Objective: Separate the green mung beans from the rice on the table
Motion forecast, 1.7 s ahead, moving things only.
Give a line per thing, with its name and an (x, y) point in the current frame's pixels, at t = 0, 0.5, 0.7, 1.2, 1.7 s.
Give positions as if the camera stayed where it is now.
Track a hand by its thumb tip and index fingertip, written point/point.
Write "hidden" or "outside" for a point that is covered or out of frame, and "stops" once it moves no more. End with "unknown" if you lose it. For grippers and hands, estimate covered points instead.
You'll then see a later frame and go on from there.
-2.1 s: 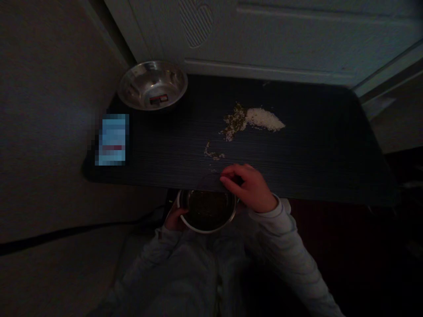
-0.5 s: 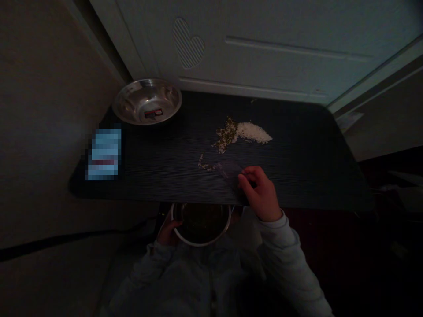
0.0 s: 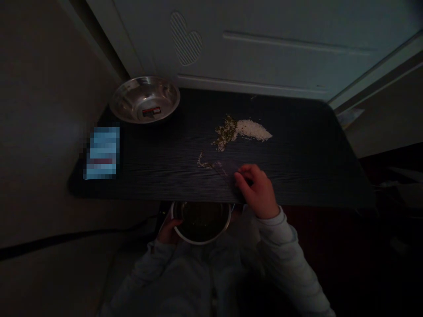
clear plastic scraper: (228, 171) (228, 172) (226, 172) (235, 165) (251, 146)
left hand: (185, 219)/(185, 209) (184, 219)/(184, 203) (184, 219)/(184, 205) (183, 219)/(183, 206) (180, 217)/(178, 214)
right hand: (236, 175)/(238, 173) (237, 173)/(238, 171) (233, 172)/(235, 171) (246, 166)/(247, 166) (261, 146)/(261, 146)

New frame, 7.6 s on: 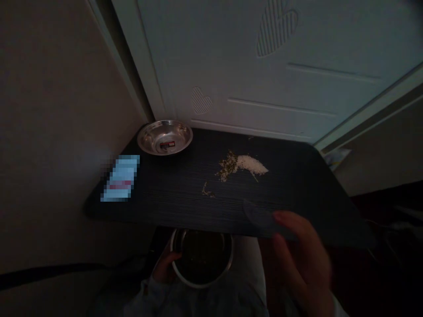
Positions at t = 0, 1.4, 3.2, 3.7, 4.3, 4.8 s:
clear plastic scraper: (262, 217) (224, 200) (216, 203) (215, 203) (212, 203) (227, 203)
left hand: (183, 252)/(185, 244) (184, 248)/(186, 236) (179, 249)/(181, 239) unknown
right hand: (275, 247)/(273, 225) (234, 210)/(225, 202) (227, 213)/(219, 208) (226, 210)/(216, 207) (224, 210)/(214, 207) (234, 210)/(230, 203)

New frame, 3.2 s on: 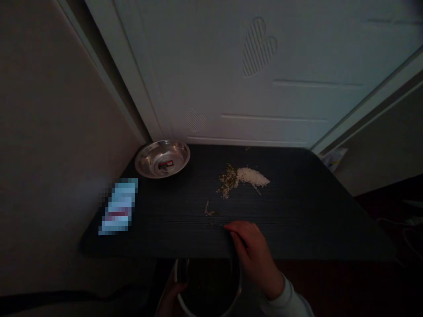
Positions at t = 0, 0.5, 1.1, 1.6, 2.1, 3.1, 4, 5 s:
clear plastic scraper: (220, 225) (219, 225) (215, 226) (232, 225) (221, 226) (249, 179) (229, 201) (225, 207)
right hand: (233, 236)/(224, 231) (231, 233)/(221, 229) (229, 233)/(219, 230) (240, 232)/(235, 225) (228, 238)/(227, 238) (258, 182)/(257, 182) (235, 204)/(234, 208) (233, 209)/(231, 211)

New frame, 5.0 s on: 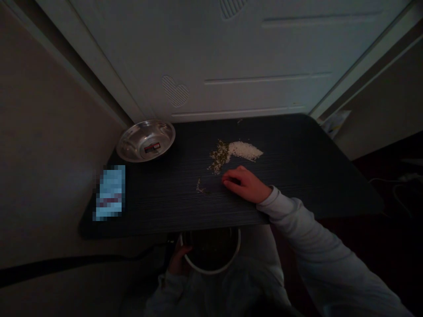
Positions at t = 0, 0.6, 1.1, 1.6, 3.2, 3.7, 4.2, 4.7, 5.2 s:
steel bowl of mung beans: (211, 247) (210, 246) (210, 246) (212, 246) (211, 248) (212, 260) (213, 251) (216, 255) (216, 255)
clear plastic scraper: (215, 182) (216, 183) (215, 187) (212, 190) (201, 199) (202, 201) (201, 204) (201, 208) (201, 211)
left hand: (192, 245)/(192, 240) (192, 246)/(190, 237) (192, 245)/(190, 231) (193, 245)/(192, 233) (192, 246)/(191, 234) (189, 262)/(192, 242) (194, 265)/(198, 243) (195, 266)/(199, 246) (196, 261)/(200, 248)
right hand: (224, 183)/(222, 185) (224, 183)/(223, 186) (222, 188)/(224, 190) (218, 192)/(219, 192) (211, 200)/(208, 191) (211, 201)/(209, 192) (210, 205)/(208, 196) (209, 209)/(208, 200) (210, 212)/(207, 203)

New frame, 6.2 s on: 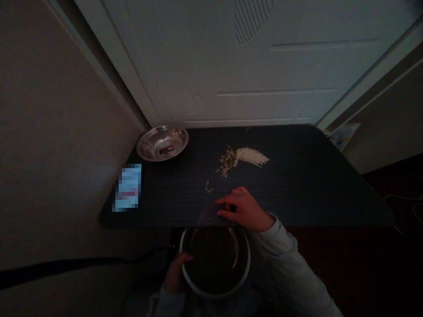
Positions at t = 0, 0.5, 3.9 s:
steel bowl of mung beans: (215, 259) (214, 257) (227, 259)
clear plastic scraper: (210, 215) (209, 213) (218, 167)
left hand: (195, 255)/(195, 254) (194, 251)/(192, 251) (206, 252)/(206, 250)
right hand: (216, 214)/(214, 204) (216, 215)/(212, 206) (224, 164)/(216, 162)

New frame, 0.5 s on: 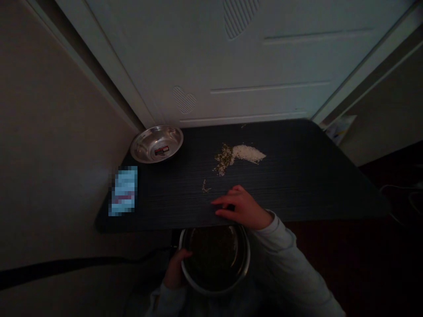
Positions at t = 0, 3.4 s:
steel bowl of mung beans: (215, 256) (228, 258)
clear plastic scraper: (208, 213) (215, 166)
left hand: (194, 251)/(192, 252) (207, 251)/(207, 250)
right hand: (215, 215)/(211, 206) (221, 163)/(213, 161)

